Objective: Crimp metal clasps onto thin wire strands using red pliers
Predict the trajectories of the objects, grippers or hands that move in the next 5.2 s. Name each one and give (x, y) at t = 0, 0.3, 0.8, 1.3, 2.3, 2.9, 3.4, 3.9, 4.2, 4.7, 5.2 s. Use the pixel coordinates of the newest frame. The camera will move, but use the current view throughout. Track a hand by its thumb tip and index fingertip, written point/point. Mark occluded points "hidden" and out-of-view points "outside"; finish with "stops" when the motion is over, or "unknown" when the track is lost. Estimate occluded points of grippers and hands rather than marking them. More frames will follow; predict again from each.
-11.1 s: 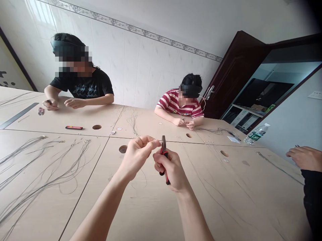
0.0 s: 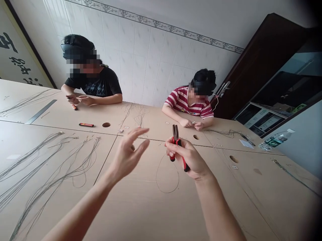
red and black pliers: (177, 146) (178, 152) (175, 155) (172, 158) (172, 159) (169, 158) (172, 157) (166, 160) (170, 157) (171, 156) (168, 158)
thin wire strand: (167, 192) (165, 190) (163, 187) (160, 187) stops
left hand: (148, 140)/(149, 131) (168, 154)/(167, 142) (158, 148)/(156, 146) (151, 147)/(151, 142) (156, 150)/(158, 146) (158, 151)/(159, 158) (154, 156)/(154, 162) (155, 160)/(155, 166) (155, 155)/(157, 159) (159, 155)/(159, 160) (157, 154)/(158, 160)
right hand: (167, 143)/(168, 148) (168, 148)/(170, 154) (166, 150)/(167, 155) (162, 155)/(161, 159) (162, 153)/(165, 163) (159, 154)/(161, 161) (162, 155)/(162, 157) (159, 159)/(161, 165) (162, 156)/(163, 162) (163, 155)/(164, 160) (160, 156)/(160, 161)

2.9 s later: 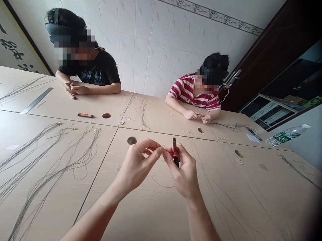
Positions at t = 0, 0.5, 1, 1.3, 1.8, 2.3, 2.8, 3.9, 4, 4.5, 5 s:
red and black pliers: (176, 155) (178, 154) (171, 156) (176, 153) (178, 153) (174, 155) (175, 155) (175, 154) (175, 154) (171, 157) (169, 158)
thin wire strand: (164, 186) (163, 186) (163, 186) (163, 186) (163, 186) (162, 186) (161, 185) (161, 185) (161, 185) (159, 186) (155, 188)
left hand: (163, 147)/(164, 154) (158, 152)/(158, 159) (159, 156)/(158, 163) (159, 151)/(161, 155) (164, 151)/(164, 157) (162, 150)/(162, 157) (160, 151)/(161, 156) (160, 153)/(159, 160) (159, 151)/(159, 159) (164, 160)/(162, 156) (158, 152)/(155, 161)

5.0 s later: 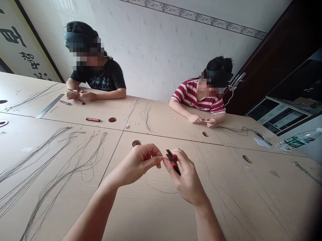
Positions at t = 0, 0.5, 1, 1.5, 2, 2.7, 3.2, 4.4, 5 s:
left hand: (163, 155)/(160, 164) (162, 155)/(160, 161) (161, 153)/(164, 160) (161, 158)/(161, 162) (161, 158)/(159, 163) (160, 159)/(158, 166) (159, 155)/(157, 162) (160, 152)/(160, 159) (158, 152)/(158, 158)
right hand: (166, 160)/(167, 165) (167, 159)/(167, 165) (167, 160)/(167, 165) (167, 161)/(168, 167) (166, 161)/(166, 166) (168, 160)/(168, 164) (168, 158)/(168, 160) stops

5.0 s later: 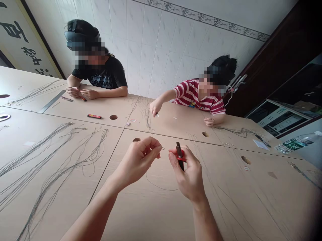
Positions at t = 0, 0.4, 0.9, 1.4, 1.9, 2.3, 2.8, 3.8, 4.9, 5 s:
left hand: (160, 148)/(159, 154) (161, 150)/(161, 156) (162, 151)/(163, 158) (165, 151)/(165, 158) (166, 146)/(168, 153) (169, 149)/(170, 158) (172, 153)/(172, 158) (174, 157)/(169, 151) (170, 151)/(169, 156) (170, 150)/(168, 157)
right hand: (171, 154)/(169, 156) (171, 154)/(169, 156) (170, 155)/(169, 158) (171, 154)/(170, 160) (170, 155)/(171, 162) (171, 157)/(172, 163) (170, 158)/(170, 163) (169, 154)/(168, 157) (171, 154)/(171, 161) (171, 154)/(171, 161)

